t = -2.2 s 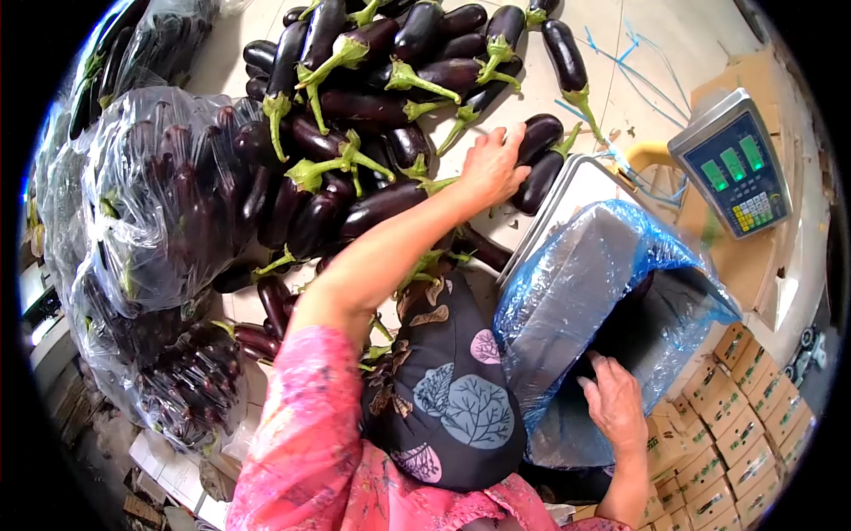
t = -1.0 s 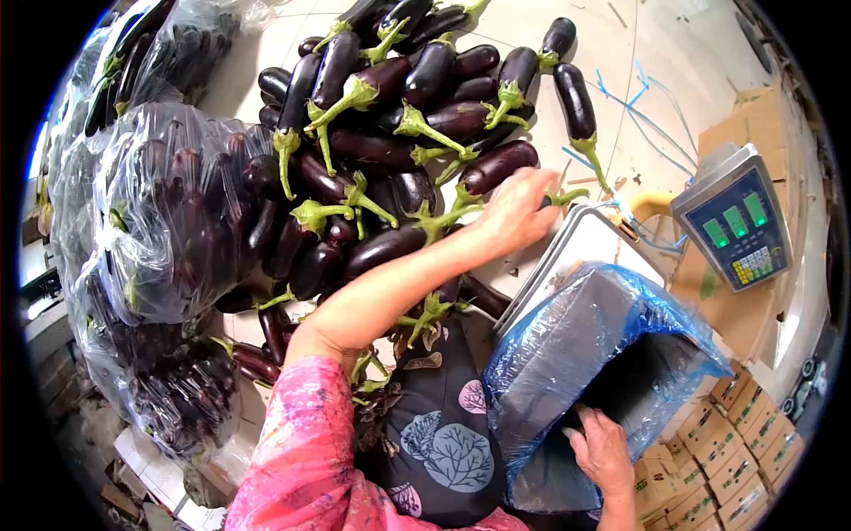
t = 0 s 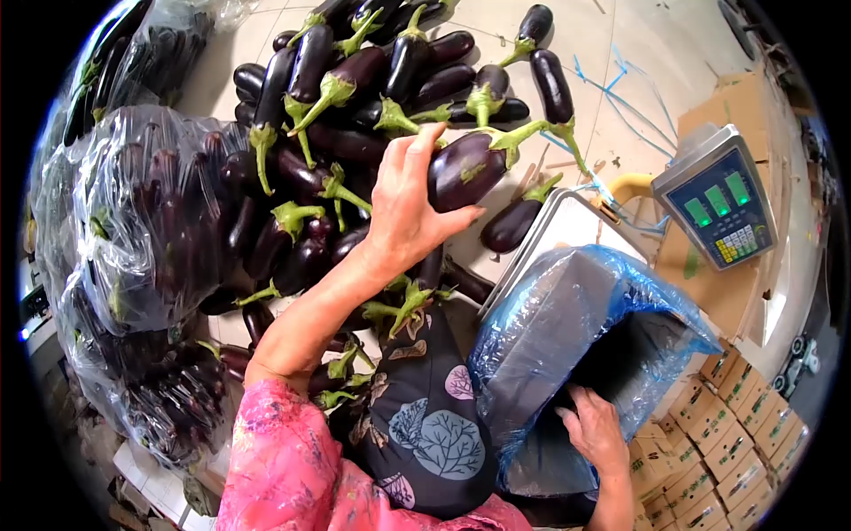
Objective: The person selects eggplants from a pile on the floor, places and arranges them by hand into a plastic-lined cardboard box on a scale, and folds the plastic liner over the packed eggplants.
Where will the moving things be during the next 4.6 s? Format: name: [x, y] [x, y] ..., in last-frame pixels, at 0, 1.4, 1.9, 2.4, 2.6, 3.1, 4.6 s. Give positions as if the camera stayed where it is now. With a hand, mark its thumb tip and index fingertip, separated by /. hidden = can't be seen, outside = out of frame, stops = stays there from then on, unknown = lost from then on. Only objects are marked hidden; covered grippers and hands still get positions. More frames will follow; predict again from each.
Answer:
glossy black eggplant: hidden [297, 274] [307, 258] [306, 277] [343, 260] [455, 196] [455, 196]
long-stemmed purple eggplant: hidden [261, 253] [261, 253] [261, 253] [261, 253] hidden [334, 266]
thick purple eggplant: [465, 170] [376, 236] stops
left hand: [466, 205]/[441, 122] [276, 338]/[264, 315] [304, 284]/[286, 251] [271, 287]/[309, 275] [329, 304]/[329, 247] [296, 252]/[283, 230] [259, 265]/[283, 219]
right hand: [565, 411]/[570, 388] [552, 431]/[550, 424] [555, 425]/[558, 410] [554, 427]/[558, 409] [551, 426]/[554, 409] [554, 422]/[557, 404] [550, 419]/[555, 402]

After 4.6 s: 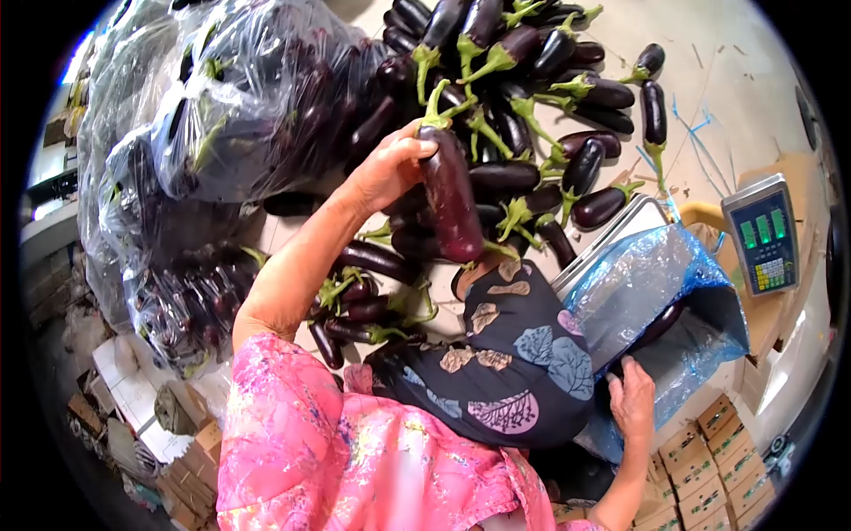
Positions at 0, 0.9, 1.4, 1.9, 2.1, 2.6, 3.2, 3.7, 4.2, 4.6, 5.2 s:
long-stemmed purple eggplant: [449, 192] [411, 169] [425, 156] [500, 181] [506, 198] [522, 176] [582, 97] stops
slender purple eggplant: hidden hidden hidden hidden hidden hidden [451, 142] [447, 129] [508, 146] [518, 169] [482, 153]
left hand: [431, 145]/[451, 122] [295, 245]/[287, 226] [430, 186]/[402, 148] [499, 220]/[481, 158] [504, 238]/[493, 173] [519, 206]/[508, 161] [406, 217]/[399, 198] [471, 137]/[434, 132] [522, 152]/[515, 158] [498, 218]/[503, 181] [442, 193]/[454, 149]

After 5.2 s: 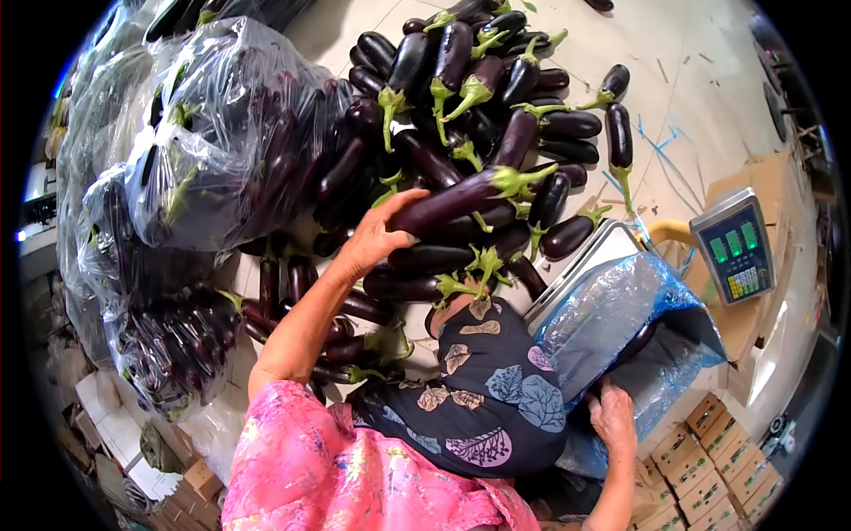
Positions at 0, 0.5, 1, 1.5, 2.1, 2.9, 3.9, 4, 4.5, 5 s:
plump purple eggplant: [566, 174] [566, 174] [566, 174] [566, 174] [566, 174] [566, 174] [585, 142] [574, 129] [544, 88] [384, 239]
glossy black eggplant: [549, 200] [549, 200] [549, 200] [549, 200] [549, 200] [540, 158] [476, 130] stops
slender purple eggplant: [445, 203] [427, 212] [412, 219] stops
reddish-purple eggplant: [487, 74] [489, 78] [492, 146] [490, 156] [300, 291] hidden hidden hidden hidden hidden
left hand: [410, 240]/[419, 195] [475, 115]/[463, 119] [401, 206]/[405, 193] [474, 190]/[460, 145] [373, 258]/[382, 227] [545, 158]/[550, 107] [581, 166]/[592, 140] [569, 152]/[580, 127] [570, 125]/[544, 74] [373, 270]/[376, 217]

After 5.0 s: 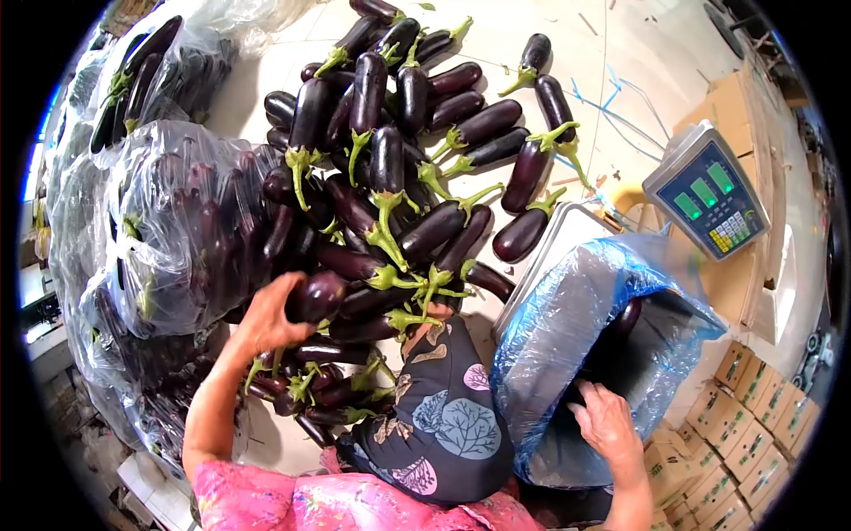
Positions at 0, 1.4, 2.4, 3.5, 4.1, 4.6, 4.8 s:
plump purple eggplant: [316, 296] hidden hidden [298, 366] stops
long maroon eggplant: [411, 96] [446, 51] [290, 307] [282, 334] stops
left hand: [313, 327]/[304, 278] [443, 77]/[434, 49] [281, 327]/[283, 295] [268, 390]/[254, 367] [342, 331]/[326, 308] [490, 266]/[500, 245] [519, 250]/[526, 213]
right hand: [577, 407]/[581, 384] [593, 393]/[597, 372] [581, 416]/[582, 397] [592, 424]/[590, 405] [580, 427]/[586, 409] [578, 426]/[582, 407] [578, 425]/[581, 403]

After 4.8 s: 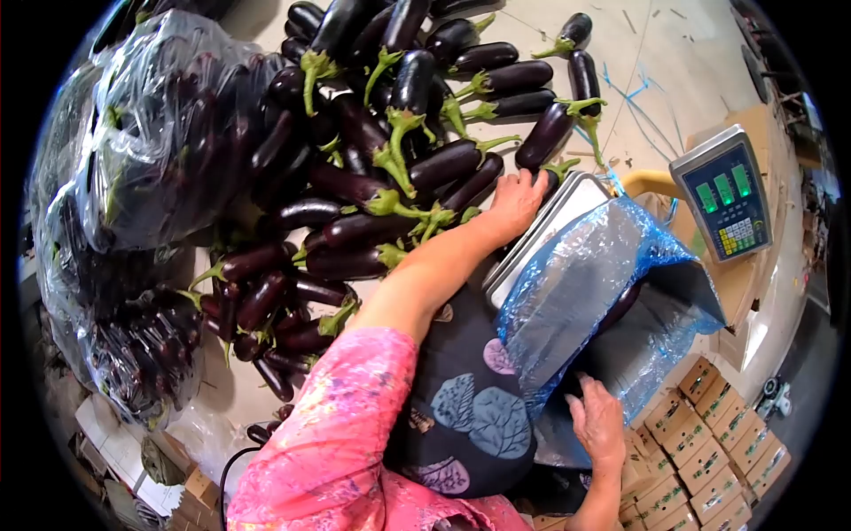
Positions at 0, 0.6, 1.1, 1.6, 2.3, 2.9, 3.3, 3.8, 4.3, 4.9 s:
short dark eggplant: [539, 187] [525, 97] [511, 121] stops
glossy black eggplant: [414, 84] [414, 84] [482, 65] [478, 60] [478, 60] [478, 60] [478, 60] [478, 60] hidden hidden
large black eggplant: [339, 27] [339, 27] [339, 27] [339, 27] [369, 17] [450, 65] stops
long dark purple eggplant: [391, 19] [391, 19] [391, 19] [391, 19] [387, 22] [383, 24] [397, 35] [395, 137] [372, 184] [250, 303]
left hand: [526, 208]/[541, 172] [496, 118]/[504, 68] [491, 83]/[462, 63] [394, 63]/[390, 49] [372, 60]/[349, 15] [380, 46]/[362, 17] [387, 61]/[371, 44] [375, 170]/[330, 101] [302, 188]/[341, 204] [219, 306]/[236, 294]
right hand: [573, 399]/[580, 375] [579, 401]/[587, 376] [579, 394]/[587, 370] [578, 387]/[585, 363] [574, 377]/[581, 357] [575, 374]/[579, 360] [575, 373]/[581, 359] [574, 377]/[580, 358] [572, 382]/[580, 364] [570, 384]/[575, 361]

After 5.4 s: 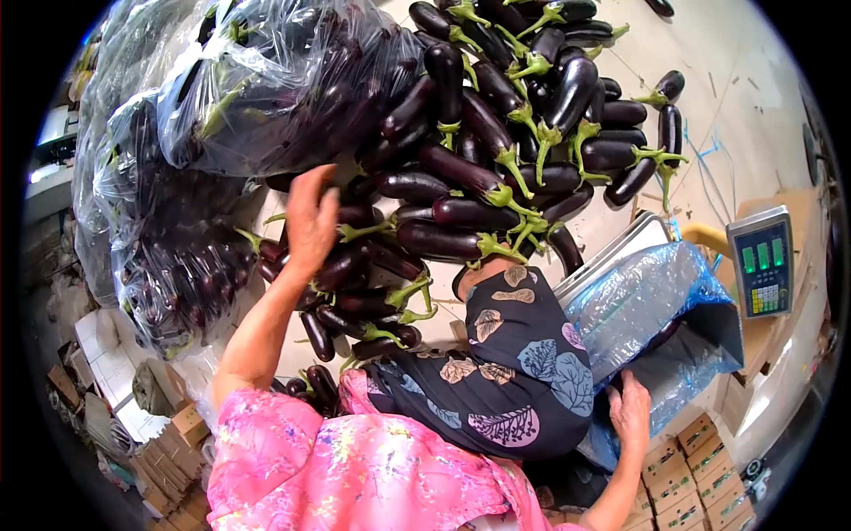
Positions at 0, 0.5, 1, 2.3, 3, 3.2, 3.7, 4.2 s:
narrow purple eggplant: [410, 106] hidden hidden [481, 65] [486, 64] [486, 64] [497, 61] [477, 111]
dark eggplant with long stem: hidden hidden hidden hidden [419, 134] [432, 113] [444, 135] hidden
left hand: [333, 191]/[331, 171] [466, 118]/[432, 80] [465, 91]/[448, 65] [455, 92]/[449, 72] [404, 135]/[430, 111] [427, 132]/[438, 91] [479, 90]/[462, 66] [453, 151]/[434, 113]

